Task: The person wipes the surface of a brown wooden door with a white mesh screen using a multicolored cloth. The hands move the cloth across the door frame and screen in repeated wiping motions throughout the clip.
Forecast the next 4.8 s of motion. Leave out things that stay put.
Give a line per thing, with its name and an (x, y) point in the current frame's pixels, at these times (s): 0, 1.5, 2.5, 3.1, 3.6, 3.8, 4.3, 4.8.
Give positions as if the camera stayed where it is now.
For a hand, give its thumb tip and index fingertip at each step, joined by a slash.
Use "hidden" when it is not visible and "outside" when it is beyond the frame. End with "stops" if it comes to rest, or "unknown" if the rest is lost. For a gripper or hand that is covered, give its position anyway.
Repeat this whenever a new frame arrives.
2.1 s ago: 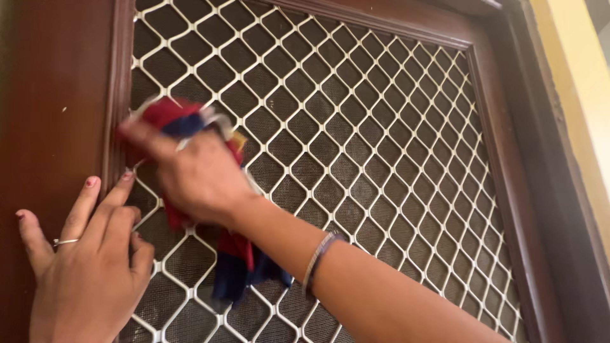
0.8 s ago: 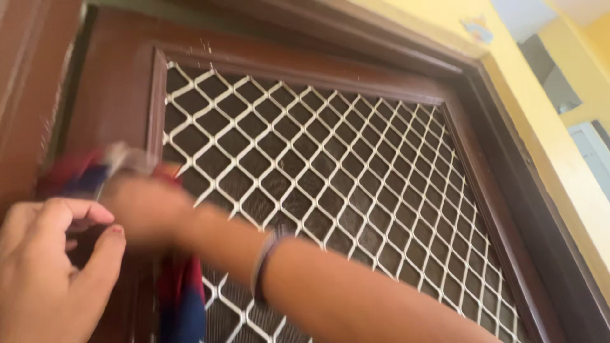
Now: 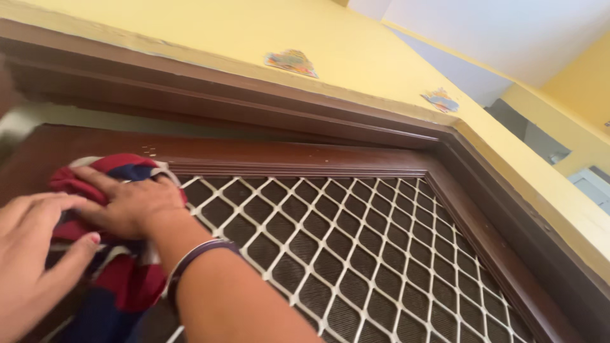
multicolored striped cloth: (119, 229) (367, 197) (459, 246) outside (555, 285) (525, 267) (468, 222) (450, 209)
left hand: (89, 238)/(79, 205) (395, 191)/(377, 170) (479, 245)/(465, 227) (550, 283)/(522, 285) (491, 225)/(477, 222) (513, 238)/(497, 219) (454, 189)/(439, 173) (442, 176)/(430, 161)
right hand: (69, 207)/(73, 167) (387, 188)/(384, 173) (486, 243)/(479, 225) outside/(566, 236) (557, 243)/(531, 215) (516, 242)/(499, 225) (475, 186)/(462, 169) (443, 173)/(434, 157)

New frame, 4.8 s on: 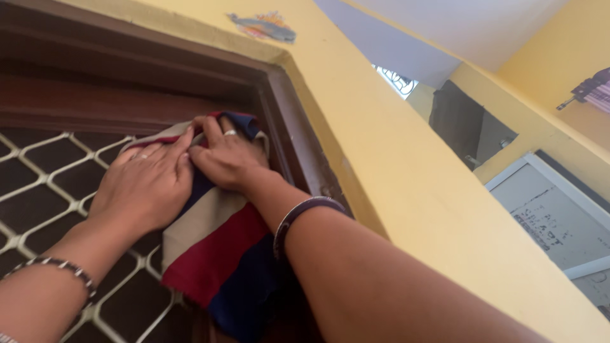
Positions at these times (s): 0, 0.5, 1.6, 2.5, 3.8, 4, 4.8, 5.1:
multicolored striped cloth: (214, 214) (209, 223) (209, 309) outside outside outside hidden hidden
left hand: (183, 158)/(184, 128) (188, 157)/(183, 130) (202, 252)/(197, 218) outside/(178, 342) outside outside unknown
right hand: (191, 151)/(197, 122) (199, 151)/(201, 117) (215, 244)/(214, 203) outside/(202, 316) outside outside unknown

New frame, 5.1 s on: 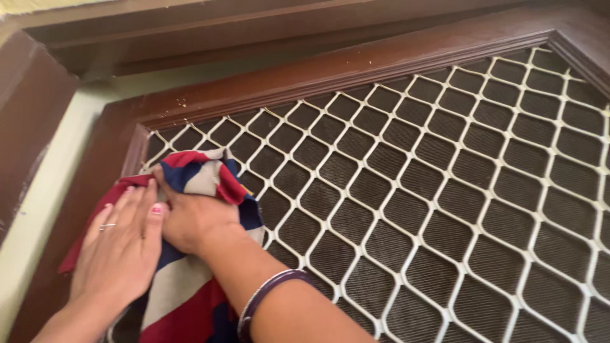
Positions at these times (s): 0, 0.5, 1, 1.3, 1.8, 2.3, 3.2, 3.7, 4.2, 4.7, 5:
multicolored striped cloth: (181, 248) (193, 261) (348, 268) (480, 279) outside outside outside outside outside hidden hidden
left hand: (156, 212)/(146, 183) (185, 253)/(159, 225) (354, 235)/(328, 205) (470, 254)/(442, 204) outside outside outside outside outside outside outside
right hand: (153, 207)/(158, 167) (188, 247)/(173, 213) (359, 233)/(341, 196) (510, 245)/(468, 203) outside outside outside outside outside unknown

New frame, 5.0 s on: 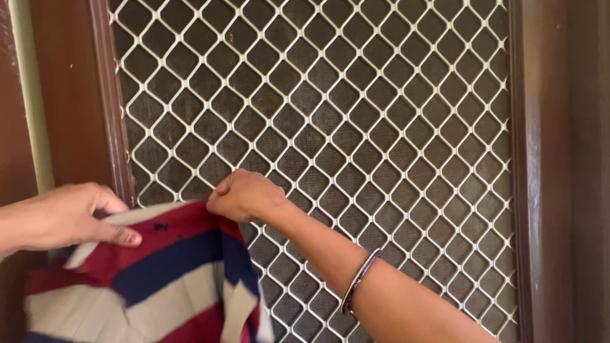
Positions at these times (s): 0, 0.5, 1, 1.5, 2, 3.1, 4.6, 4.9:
multicolored striped cloth: (157, 276) (168, 200) (164, 209) (202, 257) (234, 190) (342, 175) (407, 157) (420, 155)
left hand: (137, 244)/(125, 237) (158, 156)/(140, 135) (159, 211)/(139, 180) (194, 254)/(167, 238) (228, 155)/(218, 150) (338, 133)/(331, 133) (419, 119)/(410, 98) (416, 125)/(408, 120)
right hand: (216, 205)/(218, 205) (168, 207)/(177, 150) (181, 217)/(161, 191) (223, 249)/(203, 245) (255, 176)/(248, 137) (360, 164)/(358, 120) (452, 119)/(447, 87) (450, 139)/(455, 105)

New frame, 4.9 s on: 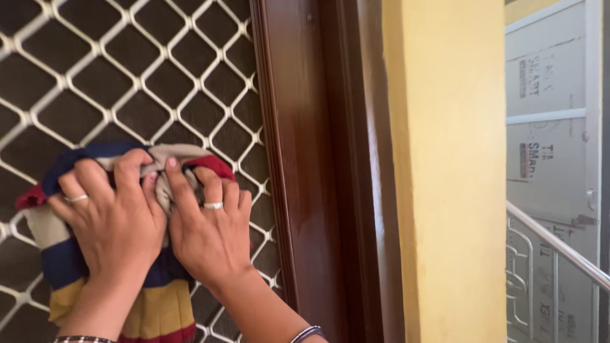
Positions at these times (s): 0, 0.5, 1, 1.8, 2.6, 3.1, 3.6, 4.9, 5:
multicolored striped cloth: (138, 233) (143, 242) (149, 278) outside outside outside (292, 294) (285, 141) (284, 112)
left hand: (154, 177)/(138, 172) (163, 208)/(144, 161) (179, 255)/(149, 213) outside/(161, 297) (255, 341)/(233, 294) outside/(241, 340) (292, 300)/(290, 256) (301, 102)/(299, 54) (303, 70)/(301, 19)
right hand: (178, 208)/(171, 163) (182, 206)/(173, 165) (196, 251)/(180, 211) outside/(192, 298) outside/(254, 301) outside (326, 315)/(317, 259) (317, 105)/(320, 56) (309, 68)/(321, 22)

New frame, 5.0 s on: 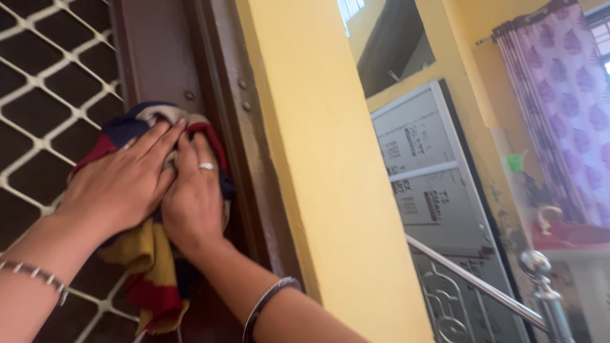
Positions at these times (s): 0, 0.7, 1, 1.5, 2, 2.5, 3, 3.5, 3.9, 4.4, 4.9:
multicolored striped cloth: (157, 205) (158, 114) (160, 121) (169, 164) (158, 220) (171, 292) outside outside outside hidden hidden
left hand: (177, 166)/(174, 125) (170, 77)/(170, 41) (167, 84)/(153, 39) (175, 129)/(155, 90) (165, 192)/(148, 145) (186, 279)/(170, 227) outside outside outside unknown
right hand: (174, 167)/(184, 131) (177, 76)/(183, 48) (176, 85)/(172, 61) (187, 140)/(179, 112) (177, 199)/(174, 166) (190, 287)/(191, 253) outside outside outside unknown

